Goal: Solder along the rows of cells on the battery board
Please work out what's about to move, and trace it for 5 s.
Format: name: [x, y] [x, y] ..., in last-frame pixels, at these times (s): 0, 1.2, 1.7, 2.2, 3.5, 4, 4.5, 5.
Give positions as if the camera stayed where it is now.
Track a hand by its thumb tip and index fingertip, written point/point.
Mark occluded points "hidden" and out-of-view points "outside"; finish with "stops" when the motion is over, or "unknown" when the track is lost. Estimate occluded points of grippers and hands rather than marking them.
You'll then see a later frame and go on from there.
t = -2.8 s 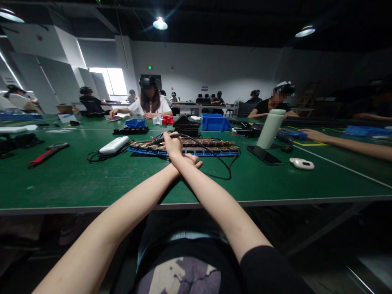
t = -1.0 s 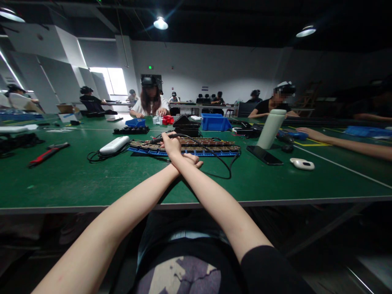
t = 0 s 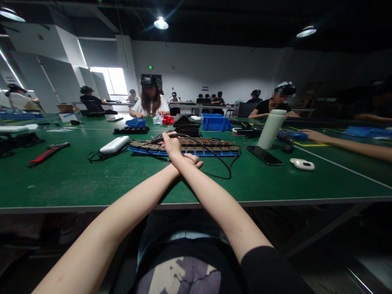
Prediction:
right hand: [163, 133]/[164, 136] [162, 134]/[165, 137] [162, 134]/[164, 138] [162, 134]/[165, 138] [170, 129]/[170, 134] stops

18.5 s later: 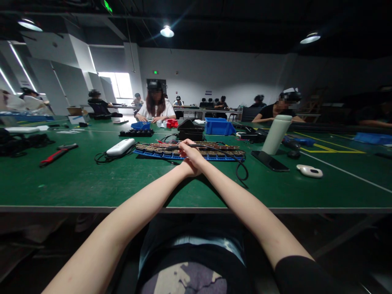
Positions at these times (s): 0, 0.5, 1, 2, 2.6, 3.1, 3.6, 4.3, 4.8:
black corded soldering iron: [184, 146] [184, 146] [196, 138] [192, 144] stops
right hand: [179, 146]/[180, 147] [180, 145]/[180, 147] [192, 136]/[193, 137] [190, 141]/[192, 144] stops

